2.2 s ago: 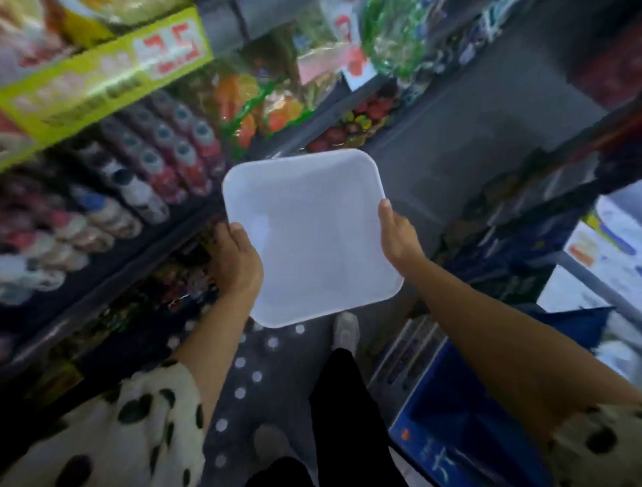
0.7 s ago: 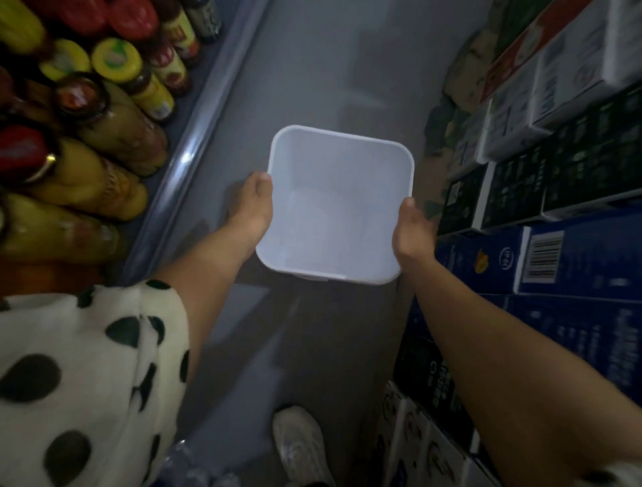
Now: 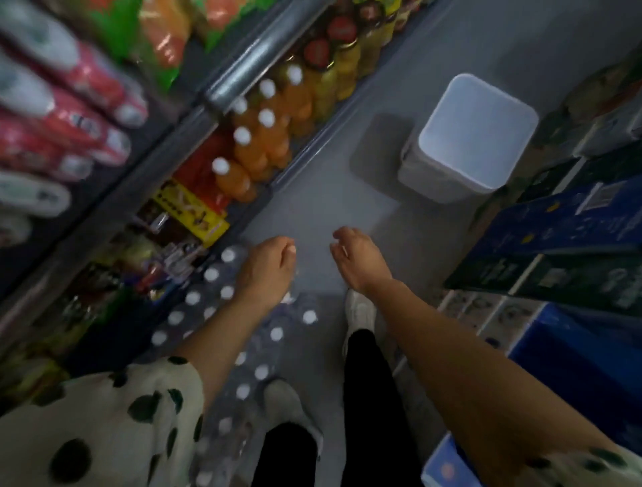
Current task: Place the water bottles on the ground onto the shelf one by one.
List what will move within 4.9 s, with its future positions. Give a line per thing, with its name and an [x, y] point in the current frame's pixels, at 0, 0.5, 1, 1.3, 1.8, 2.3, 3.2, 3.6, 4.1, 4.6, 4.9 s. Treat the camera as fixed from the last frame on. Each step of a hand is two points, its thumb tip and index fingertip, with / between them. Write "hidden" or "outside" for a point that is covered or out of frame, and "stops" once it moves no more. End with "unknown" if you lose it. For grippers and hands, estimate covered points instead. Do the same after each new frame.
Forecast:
blue-label water bottle: hidden hidden [308, 304] [283, 258] hidden hidden hidden hidden hidden hidden hidden
left hand: [288, 245]/[289, 245] [278, 317]/[281, 309] [270, 317]/[276, 290] [225, 402]/[220, 272] unknown
right hand: [334, 243]/[336, 237] [302, 327]/[305, 303] [297, 320]/[292, 291] [122, 466]/[55, 343] unknown

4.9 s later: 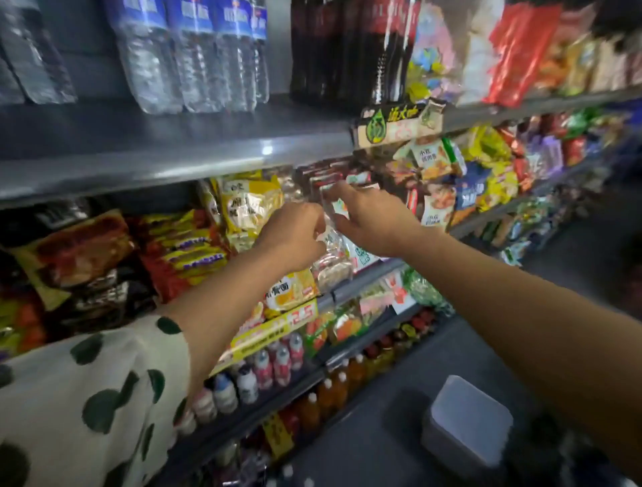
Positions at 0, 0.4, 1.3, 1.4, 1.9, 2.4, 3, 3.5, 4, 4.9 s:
blue-label water bottle: hidden hidden outside outside outside [320, 330] [294, 64] [291, 32] [268, 50] [269, 45]
left hand: [319, 242]/[322, 234] [318, 422]/[318, 418] outside outside outside [320, 365]/[321, 343] [331, 113]/[282, 88] [314, 73]/[295, 64] [256, 69]/[237, 54] [195, 38]/[176, 23]
right hand: [333, 214]/[333, 193] [341, 397]/[340, 379] outside outside outside/[330, 479] [322, 288]/[323, 283] outside outside outside outside

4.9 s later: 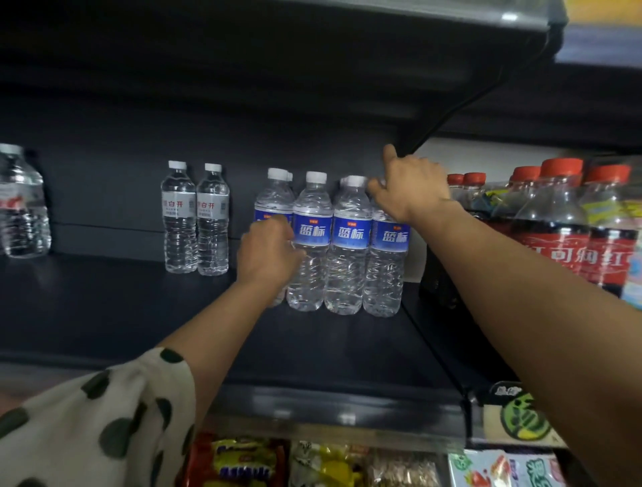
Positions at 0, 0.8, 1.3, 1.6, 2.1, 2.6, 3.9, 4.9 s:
blue-label water bottle: [387, 249] [356, 253] stops
blue-label water bottle: outside outside outside outside outside outside outside [258, 250]
left hand: [299, 249]/[287, 237] [272, 285]/[252, 258] outside outside outside outside outside [259, 295]/[266, 276]
right hand: [373, 172]/[389, 150] [299, 267]/[317, 251] outside outside outside outside [141, 306]/[215, 331] [244, 171]/[276, 180]

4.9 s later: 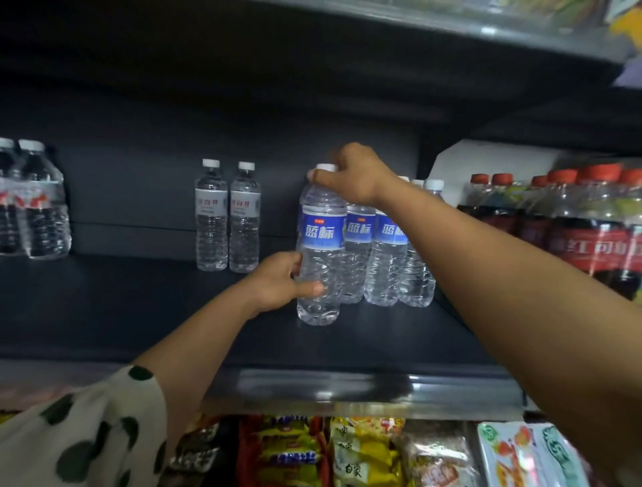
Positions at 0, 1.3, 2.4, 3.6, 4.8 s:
blue-label water bottle: [322, 246] [318, 240] hidden hidden [277, 247]
blue-label water bottle: outside outside outside outside [378, 307]
left hand: [322, 289]/[324, 271] [322, 288]/[312, 260] outside outside [398, 427]/[391, 312]
right hand: [307, 172]/[340, 180] [370, 209]/[375, 205] outside outside [380, 128]/[447, 151]

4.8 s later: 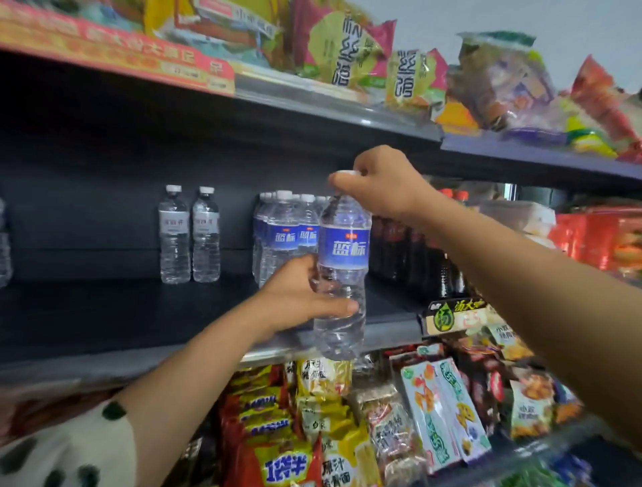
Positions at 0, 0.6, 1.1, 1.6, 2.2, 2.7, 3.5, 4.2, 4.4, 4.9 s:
blue-label water bottle: [342, 266] [321, 247] [307, 249] [310, 248] stops
blue-label water bottle: outside outside outside outside outside outside outside outside outside [398, 401]
left hand: [360, 314]/[346, 274] [291, 266]/[252, 235] [291, 268]/[281, 250] [294, 262]/[280, 238] [343, 482]/[348, 458] outside outside outside outside outside/[396, 424]
right hand: [334, 175]/[367, 188] [318, 191]/[335, 200] [305, 194]/[318, 201] [310, 198]/[327, 181] [371, 463]/[371, 425] outside outside outside [381, 435]/[400, 438] [388, 282]/[388, 288]

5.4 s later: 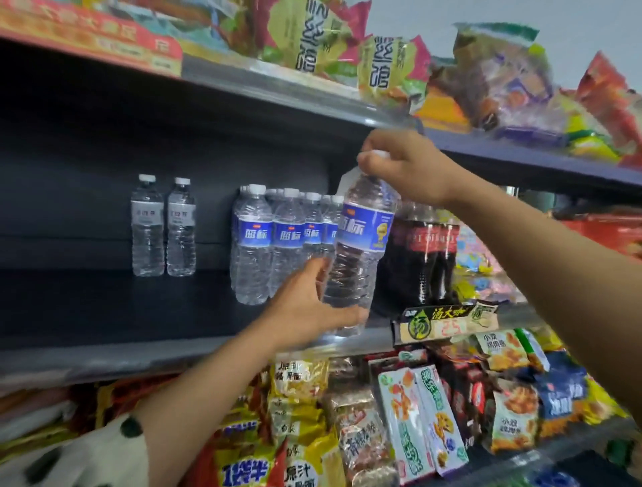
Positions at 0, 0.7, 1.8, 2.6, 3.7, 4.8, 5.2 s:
blue-label water bottle: [359, 244] [325, 246] [317, 244] stops
blue-label water bottle: outside outside outside outside outside [349, 390] [385, 259]
left hand: [373, 317]/[344, 274] [312, 287]/[295, 276] [291, 288]/[290, 277] outside outside outside/[351, 425] [401, 340]/[378, 294]
right hand: [360, 156]/[369, 169] [317, 191]/[320, 190] [338, 220]/[345, 205] outside outside [348, 252]/[346, 262] [378, 161]/[395, 176]

